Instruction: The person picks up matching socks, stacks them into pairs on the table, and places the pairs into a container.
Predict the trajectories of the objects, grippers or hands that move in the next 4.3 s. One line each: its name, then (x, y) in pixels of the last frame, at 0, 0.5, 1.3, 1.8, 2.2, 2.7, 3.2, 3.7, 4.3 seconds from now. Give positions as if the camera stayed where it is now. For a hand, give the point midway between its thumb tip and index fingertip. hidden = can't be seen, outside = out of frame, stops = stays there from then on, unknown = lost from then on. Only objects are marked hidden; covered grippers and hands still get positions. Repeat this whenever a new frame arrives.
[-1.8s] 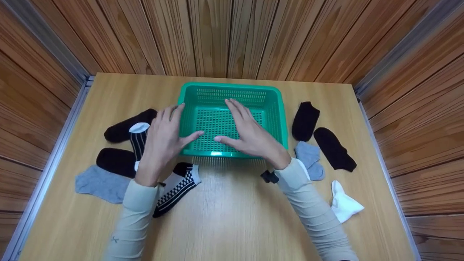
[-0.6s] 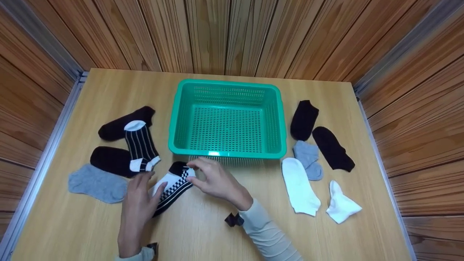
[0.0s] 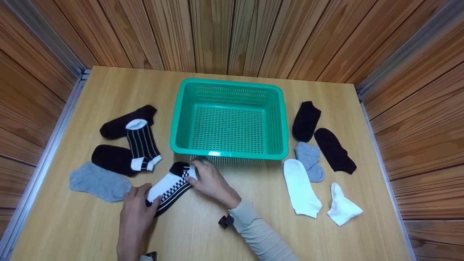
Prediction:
white and black checkered sock: (171, 188) (170, 190) (183, 184) (212, 194) (225, 193) (228, 178) (228, 178) (229, 177) (229, 170)
left hand: (159, 192) (152, 193) (168, 189) (194, 193) (206, 189) (210, 172) (211, 173) (215, 182) (213, 165)
right hand: (191, 170) (194, 175) (207, 175) (232, 190) (249, 189) (253, 177) (253, 176) (249, 184) (252, 175)

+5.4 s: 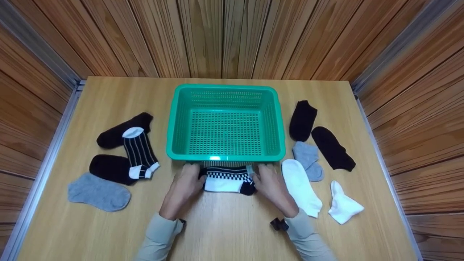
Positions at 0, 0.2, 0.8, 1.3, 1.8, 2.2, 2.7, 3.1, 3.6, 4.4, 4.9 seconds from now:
black sock with white stripes: (140, 152) (140, 152) (140, 152) (140, 152) (140, 152) (140, 152) (144, 154) (145, 154) (149, 159) (157, 149) (157, 157)
left hand: (207, 167) (209, 171) (208, 176) (188, 168) (156, 147) (146, 136) (144, 138) (146, 139) (148, 148) (154, 141) (152, 151)
right hand: (256, 166) (250, 177) (249, 178) (253, 166) (273, 130) (275, 118) (272, 115) (272, 117) (277, 118) stops

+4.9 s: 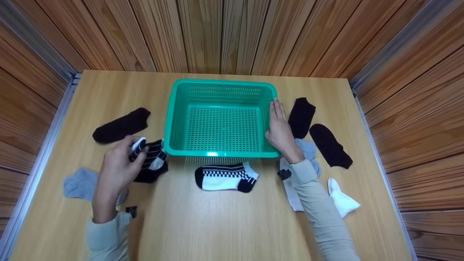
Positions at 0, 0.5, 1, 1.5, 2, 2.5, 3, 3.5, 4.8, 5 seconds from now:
black sock with white stripes: (152, 154) (168, 170) (206, 175) (219, 183) (224, 188) (222, 188) (224, 176) stops
left hand: (148, 147) (170, 165) (202, 174) (217, 177) (209, 177) (202, 186) (202, 175) stops
right hand: (276, 115) (273, 115) (247, 163) (235, 178) (248, 180) (249, 178) (253, 172) (256, 166) (253, 172) (253, 172)

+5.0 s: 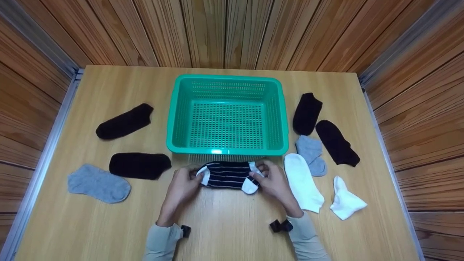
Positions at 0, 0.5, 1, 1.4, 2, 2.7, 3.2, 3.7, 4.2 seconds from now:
black sock with white stripes: (228, 175) (229, 178) (233, 174) (234, 161) (233, 138) (227, 117) (225, 115) (225, 117) (225, 121)
left hand: (207, 172) (206, 174) (208, 170) (209, 158) (210, 135) (208, 116) (207, 115) (207, 112) (205, 121)
right hand: (257, 170) (258, 173) (263, 170) (266, 159) (264, 133) (255, 109) (250, 109) (252, 113) (253, 117)

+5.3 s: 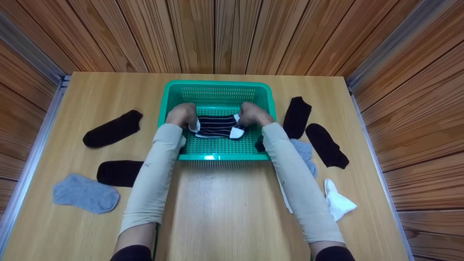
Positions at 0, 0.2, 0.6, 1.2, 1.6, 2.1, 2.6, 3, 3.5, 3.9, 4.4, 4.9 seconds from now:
black ankle sock: (117, 173) (117, 173) (117, 173) (117, 173) (117, 173) (117, 173) (117, 173) (133, 172) (136, 175) (142, 177) (161, 179) (190, 183)
left hand: (198, 125) (197, 124) (196, 114) (183, 109) (158, 116) (133, 141) (122, 157) (131, 166) (139, 170) (143, 172) (165, 173) (192, 178)
right hand: (244, 121) (243, 121) (240, 113) (267, 105) (269, 112) (270, 112) (267, 112) (267, 112) (267, 112) (267, 112) (271, 111) (266, 134)

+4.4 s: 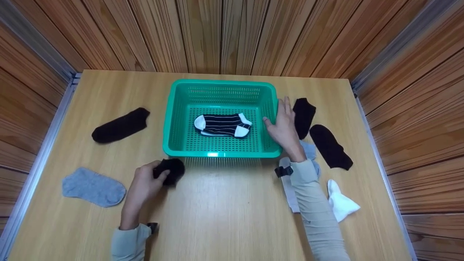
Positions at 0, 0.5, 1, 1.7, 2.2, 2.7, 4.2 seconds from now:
black ankle sock: (170, 171) (197, 175) (220, 181) (223, 193) (227, 187) (226, 193) (229, 185)
left hand: (171, 169) (198, 174) (221, 178) (223, 192) (221, 181) (213, 185) (216, 189)
right hand: (275, 108) (269, 130) (234, 179) (237, 183) (247, 180) (253, 187) (252, 192)

